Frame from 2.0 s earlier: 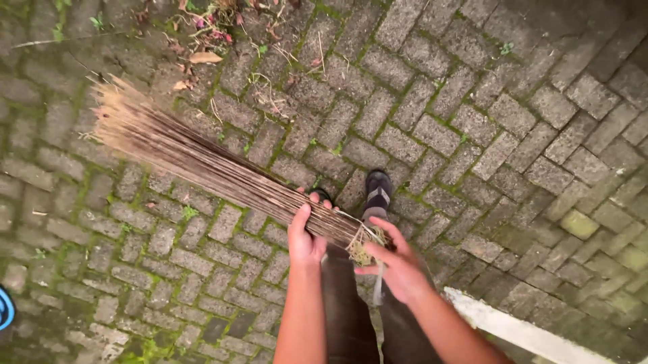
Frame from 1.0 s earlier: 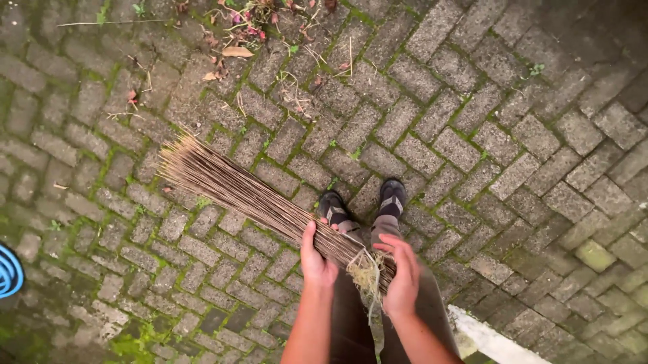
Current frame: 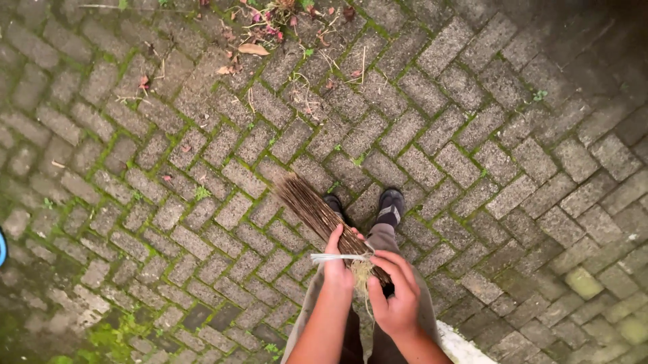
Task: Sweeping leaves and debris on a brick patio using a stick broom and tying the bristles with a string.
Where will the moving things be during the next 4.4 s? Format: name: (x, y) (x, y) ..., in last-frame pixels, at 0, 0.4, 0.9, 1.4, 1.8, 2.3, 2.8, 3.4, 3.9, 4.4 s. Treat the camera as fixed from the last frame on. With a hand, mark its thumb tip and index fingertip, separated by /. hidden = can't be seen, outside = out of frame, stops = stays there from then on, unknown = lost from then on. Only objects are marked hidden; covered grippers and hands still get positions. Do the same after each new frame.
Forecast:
stick broom tied with string: (326, 224) (332, 211) (342, 176) (336, 179) (343, 161) (344, 158) (350, 173) (355, 196) stops
left hand: (342, 224)/(351, 231) (341, 211)/(351, 213) (376, 219)/(372, 217) (368, 228)/(356, 225) (378, 215)/(359, 212) (379, 207)/(355, 202) (355, 222)/(347, 225) (341, 242)/(353, 247) (340, 233)/(352, 241) (347, 237)/(347, 229)
right hand: (370, 277)/(369, 262) (374, 283)/(377, 253) (358, 246)/(375, 241) (359, 270)/(369, 262) (378, 270)/(389, 255) (375, 273)/(376, 247) (364, 247)/(386, 232) (375, 228)/(371, 235) (377, 213)/(369, 226) (373, 235)/(374, 224)

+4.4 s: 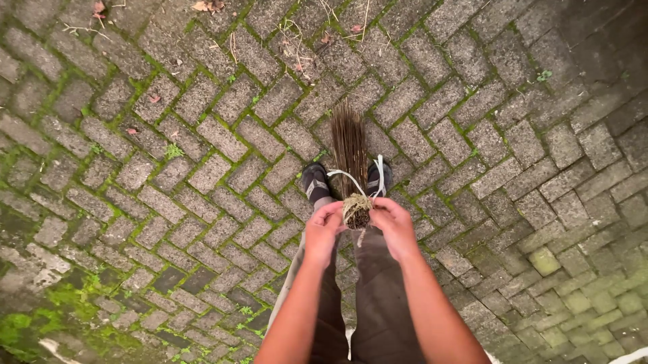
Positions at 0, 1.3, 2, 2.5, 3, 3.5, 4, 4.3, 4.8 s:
stick broom tied with string: (350, 164) (353, 157) (358, 162) (355, 159) (353, 156) (358, 158) (360, 159) (359, 159) (366, 158)
left hand: (340, 212)/(341, 204) (347, 191)/(346, 187) (346, 203)/(350, 193) (344, 196)/(343, 188) (343, 192)/(345, 184) (350, 205)/(353, 190) (355, 199)/(357, 192) (354, 194)/(355, 188) (366, 188)/(361, 180)
right hand: (370, 213)/(370, 201) (372, 205)/(374, 190) (378, 213)/(378, 198) (378, 202)/(371, 185) (375, 197)/(364, 180) (384, 207)/(373, 189) (387, 202)/(377, 190) (383, 196)/(376, 186) (395, 195)/(393, 189)

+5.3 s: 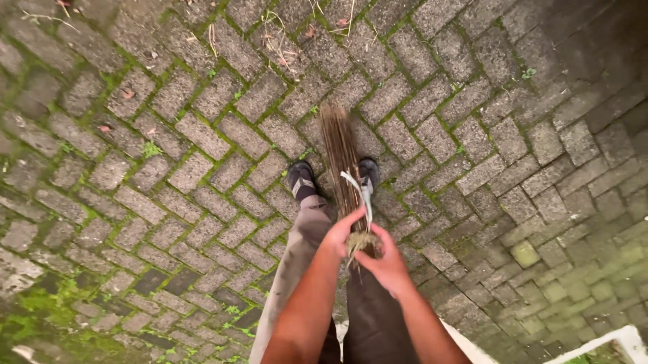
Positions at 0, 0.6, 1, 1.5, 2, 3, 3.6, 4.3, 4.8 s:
stick broom tied with string: (345, 177) (393, 161) (422, 154) (430, 149) (481, 142) (437, 179) (407, 146) (278, 102) (368, 156)
left hand: (363, 205)/(376, 225) (389, 263)/(379, 242) (387, 271)/(379, 257) (406, 239)/(379, 231) (341, 211)/(357, 209) (303, 268)/(298, 265) (334, 246)/(331, 243) (305, 269)/(295, 258) (281, 258)/(274, 251)
right hand: (354, 256)/(370, 226) (366, 234)/(374, 226) (379, 212)/(396, 213) (381, 221)/(382, 222) (395, 219)/(397, 217) (409, 194)/(402, 195) (419, 234)/(423, 223) (287, 181)/(288, 171) (338, 213)/(349, 221)

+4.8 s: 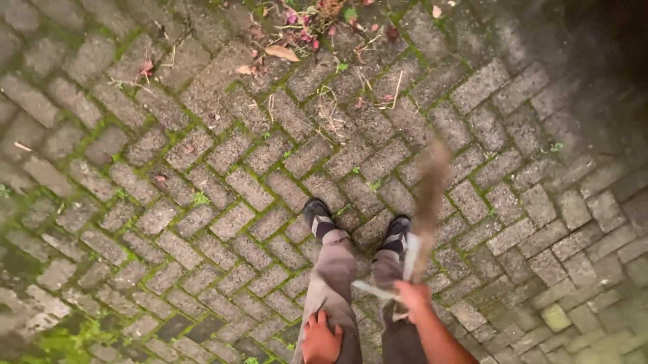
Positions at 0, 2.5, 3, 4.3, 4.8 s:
stick broom tied with string: (423, 227) (406, 144) (335, 38) (465, 96) outside
left hand: (339, 325)/(330, 317) (320, 239)/(313, 231) (354, 213)/(348, 206) (300, 207)/(299, 203) (284, 230)/(284, 228)
right hand: (396, 282)/(404, 290) (380, 153)/(378, 153) (391, 136)/(404, 110) (421, 149)/(435, 166) (263, 41)/(270, 43)

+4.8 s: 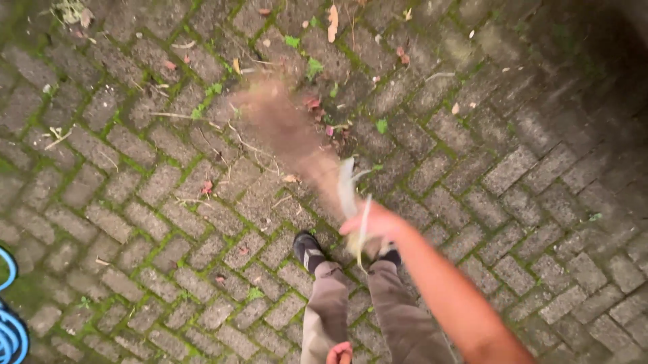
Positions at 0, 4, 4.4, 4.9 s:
stick broom tied with string: (316, 170) outside outside outside
left hand: (350, 344)/(350, 342) outside outside outside
right hand: (341, 233)/(342, 221) outside outside outside

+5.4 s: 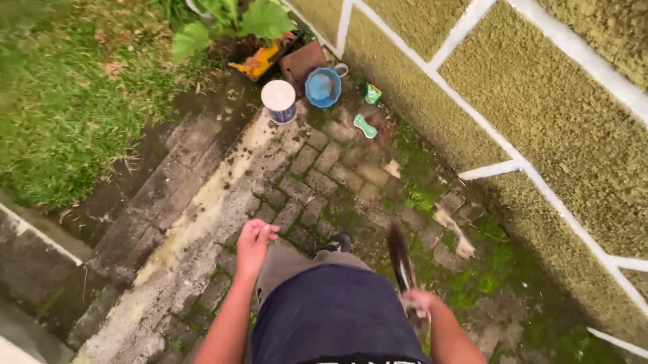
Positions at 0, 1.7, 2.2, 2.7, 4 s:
stick broom tied with string: (404, 273) hidden (383, 174) (384, 159) (381, 176)
green scrub brush: (364, 126) (364, 126) (364, 126) (364, 126) (344, 98)
left hand: (266, 226)/(267, 227) (317, 168)/(318, 170) (338, 161)/(340, 161) (362, 147)/(364, 151) (342, 101)/(341, 95)

